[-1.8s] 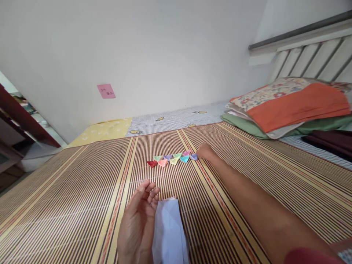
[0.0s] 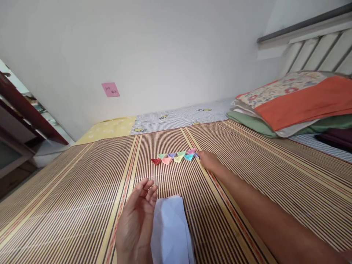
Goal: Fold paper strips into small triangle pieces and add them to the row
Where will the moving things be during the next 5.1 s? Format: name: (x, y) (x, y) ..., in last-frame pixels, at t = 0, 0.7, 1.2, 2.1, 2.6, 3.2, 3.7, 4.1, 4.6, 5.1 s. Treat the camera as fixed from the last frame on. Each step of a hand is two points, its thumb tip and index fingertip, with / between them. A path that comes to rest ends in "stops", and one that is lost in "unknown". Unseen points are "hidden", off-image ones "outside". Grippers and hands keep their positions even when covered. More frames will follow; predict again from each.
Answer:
lavender paper sheet: (171, 230) (171, 230) (157, 236) (173, 194) (185, 191) (185, 195) (183, 199) (190, 193) (178, 186) (167, 186)
left hand: (142, 185)/(144, 180) (107, 196)/(108, 190) (109, 195)/(113, 188) (159, 188)/(160, 183) (159, 183)/(157, 184) (179, 184)/(180, 182) (175, 185)/(175, 190) (182, 186)/(184, 196) (178, 184)/(177, 190) (170, 181)/(162, 172)
right hand: (196, 159)/(197, 155) outside/(156, 242) outside/(159, 247) (189, 169)/(188, 180) (193, 176)/(192, 181) (183, 182)/(185, 184) (185, 193)/(191, 198) (192, 186)/(198, 192) (191, 185)/(194, 192) (200, 181)/(190, 167)

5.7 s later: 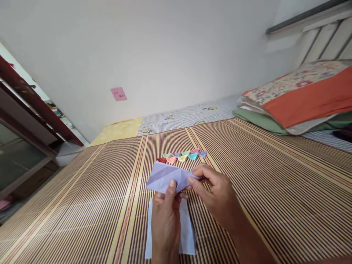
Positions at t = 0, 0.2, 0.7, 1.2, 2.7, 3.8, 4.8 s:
lavender paper sheet: (171, 178) (171, 179) (167, 177) (170, 177) (181, 186) (183, 177) (183, 179)
left hand: (178, 179)/(182, 182) (180, 179)/(183, 181) (178, 179)/(173, 178) (181, 181)/(181, 189) (179, 180)/(180, 182) (184, 180)/(188, 179) (180, 181)/(186, 185)
right hand: (191, 177)/(192, 187) (192, 177)/(194, 184) (192, 175)/(195, 179) (188, 179)/(187, 176) (195, 193)/(190, 200) (200, 176)/(200, 184) (199, 179)/(200, 183)

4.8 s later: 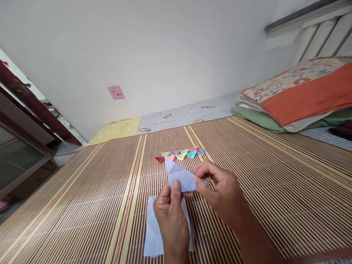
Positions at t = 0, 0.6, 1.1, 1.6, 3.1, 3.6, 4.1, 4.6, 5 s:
lavender paper sheet: (181, 177) (193, 181) (194, 200) (195, 198) (190, 184) (173, 184) (185, 187) (188, 187) (189, 185)
left hand: (178, 179)/(184, 183) (199, 184)/(200, 189) (189, 187)/(188, 199) (205, 199)/(202, 198) (180, 181)/(182, 202) (174, 180)/(177, 193) (183, 182)/(184, 195) (181, 180)/(188, 202) (187, 182)/(186, 197)
right hand: (197, 177)/(198, 181) (194, 176)/(196, 181) (192, 192)/(197, 200) (194, 191)/(199, 198) (184, 176)/(186, 182) (178, 186)/(190, 198) (181, 180)/(183, 184) (181, 174)/(186, 186) (183, 173)/(187, 184)

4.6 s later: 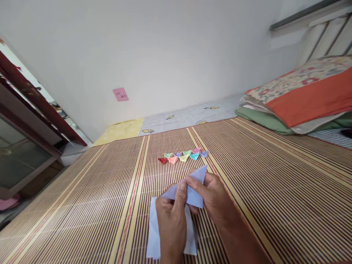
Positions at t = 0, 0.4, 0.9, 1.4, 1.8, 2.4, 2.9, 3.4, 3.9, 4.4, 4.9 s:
lavender paper sheet: (191, 189) (192, 187) (181, 183) (169, 183) (180, 187) (179, 192) (184, 194) (191, 199) (190, 195) (190, 189) (189, 194)
left hand: (184, 182)/(191, 204) (190, 184)/(189, 199) (186, 185)/(184, 194) (174, 180)/(171, 184) (183, 184)/(180, 187) (180, 188)/(182, 188) (191, 198)/(192, 198) (188, 197)/(185, 189) (178, 184)/(175, 181) (182, 181)/(190, 190) (179, 179)/(187, 191)
right hand: (184, 176)/(189, 188) (186, 174)/(190, 186) (208, 160)/(198, 164) (178, 196)/(185, 203) (184, 180)/(184, 182) (200, 177)/(197, 179) (189, 190)/(189, 198) (191, 197)/(194, 202) (183, 192)/(191, 194) (193, 181)/(187, 182) (187, 181)/(179, 183)

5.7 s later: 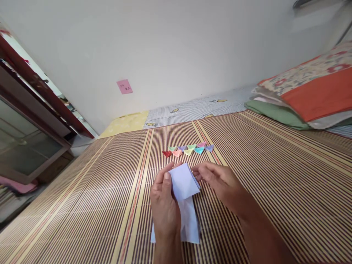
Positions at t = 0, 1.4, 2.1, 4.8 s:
lavender paper sheet: (184, 182) (186, 176) (202, 192) hidden
left hand: (172, 169)/(172, 163) (182, 170)/(184, 170) (201, 183)/(202, 184) unknown
right hand: (196, 170)/(191, 174) (198, 168)/(200, 181) (203, 171)/(206, 184) unknown

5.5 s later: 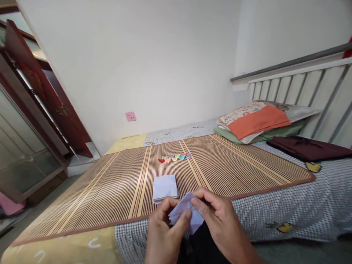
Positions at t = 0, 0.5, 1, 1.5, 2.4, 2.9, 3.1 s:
lavender paper sheet: (186, 213) (190, 209) (193, 213) (189, 207) (189, 211) (189, 209) (187, 208)
left hand: (190, 208)/(185, 217) (193, 210)/(190, 211) (189, 212)/(177, 218) (179, 207)/(173, 217) (185, 204)/(181, 216) (182, 202)/(179, 218) (182, 201)/(178, 218)
right hand: (190, 197)/(189, 209) (198, 193)/(201, 212) (201, 193)/(202, 211) (199, 193)/(200, 210) (186, 189)/(186, 200) (181, 195)/(186, 205) (183, 191)/(186, 200)

